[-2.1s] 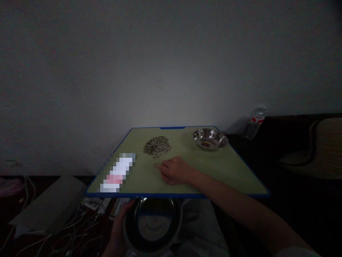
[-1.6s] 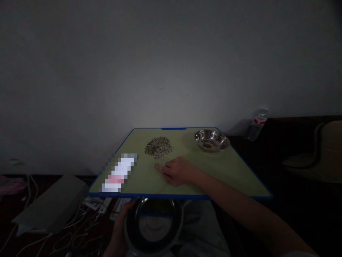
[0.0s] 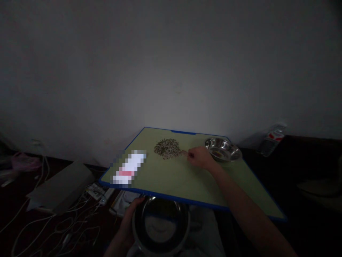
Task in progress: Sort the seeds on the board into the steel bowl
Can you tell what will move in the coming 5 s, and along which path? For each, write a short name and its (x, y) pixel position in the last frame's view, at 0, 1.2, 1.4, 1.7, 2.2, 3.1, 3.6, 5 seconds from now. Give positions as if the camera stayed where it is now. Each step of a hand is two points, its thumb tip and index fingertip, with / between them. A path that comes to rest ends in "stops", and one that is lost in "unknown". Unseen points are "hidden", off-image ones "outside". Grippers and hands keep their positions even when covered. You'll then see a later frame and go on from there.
right hand: (190, 156)/(191, 157) (187, 149)/(191, 154) (187, 150)/(191, 154) (187, 148)/(190, 152) (185, 151)/(186, 154) stops

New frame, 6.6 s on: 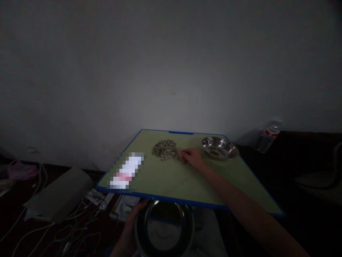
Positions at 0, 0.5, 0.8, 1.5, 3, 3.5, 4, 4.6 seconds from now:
clear pink plastic protractor: (180, 153) (179, 154) (179, 154) (176, 156) (173, 159) (172, 161) (175, 162) (172, 166)
left hand: (149, 203)/(151, 205) (148, 203)/(151, 204) (148, 203)/(151, 204) (147, 203)/(151, 204) (143, 201)/(143, 201) (144, 201)/(146, 202) (145, 202)/(148, 204) (145, 202)/(149, 205)
right hand: (182, 153)/(181, 156) (182, 153)/(181, 156) (182, 153)/(180, 155) (178, 157)/(175, 154) (178, 160)/(174, 157) (177, 162)/(174, 160) (179, 162)/(176, 160) (175, 166)/(173, 165)

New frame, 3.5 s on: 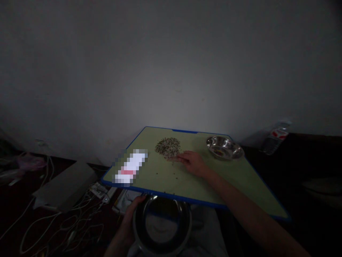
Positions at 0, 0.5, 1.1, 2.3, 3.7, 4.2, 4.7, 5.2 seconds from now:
clear pink plastic protractor: (175, 158) (178, 160) (175, 164) (164, 170) (189, 169) (189, 175) (186, 181) (185, 186)
right hand: (180, 160)/(177, 158) (182, 160)/(178, 159) (178, 164)/(176, 163) (169, 168)/(164, 169) (190, 167)/(190, 169) (191, 173)/(194, 175) (190, 180)/(191, 181) (188, 185)/(190, 186)

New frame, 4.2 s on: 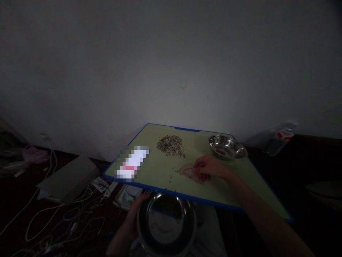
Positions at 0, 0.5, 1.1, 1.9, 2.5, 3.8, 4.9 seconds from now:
clear pink plastic protractor: (191, 173) (188, 179) (186, 183) (181, 174) (176, 185) (181, 164) (191, 157)
right hand: (193, 171)/(195, 173) (192, 178)/(193, 179) (190, 183)/(191, 184) (184, 171)/(185, 174) (179, 185)/(179, 187) (187, 163)/(187, 167) (195, 157)/(196, 159)

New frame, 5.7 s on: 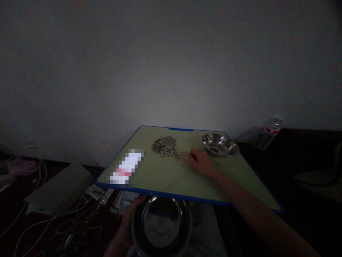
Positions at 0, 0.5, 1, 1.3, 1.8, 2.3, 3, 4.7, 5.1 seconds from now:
clear pink plastic protractor: (185, 157) (184, 157) (183, 158) (183, 158) (182, 159) (182, 159) (187, 153) (177, 183) (177, 170)
right hand: (189, 157)/(190, 159) (188, 156)/(189, 159) (187, 158)/(189, 160) (187, 157)/(188, 161) (186, 158)/(187, 161) (186, 158)/(187, 161) (193, 152)/(194, 156) (181, 181)/(183, 183) (183, 166)/(183, 171)

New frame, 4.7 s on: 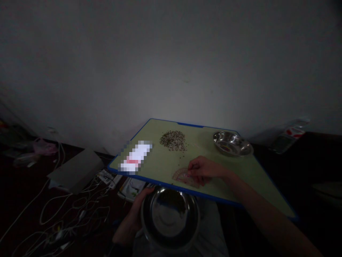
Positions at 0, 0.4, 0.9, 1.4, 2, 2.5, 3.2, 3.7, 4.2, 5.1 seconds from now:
clear pink plastic protractor: (184, 176) (185, 164) (190, 151) (188, 152) (184, 159) (182, 176) (192, 151) (184, 159) (187, 155) (191, 154)
right hand: (188, 176)/(190, 178) (191, 161)/(190, 166) (196, 150)/(193, 148) (193, 150)/(190, 149) (188, 156)/(186, 159) (184, 171)/(185, 177) (196, 149)/(195, 153) (190, 166)/(184, 163) (192, 163)/(188, 160) (196, 160)/(194, 160)

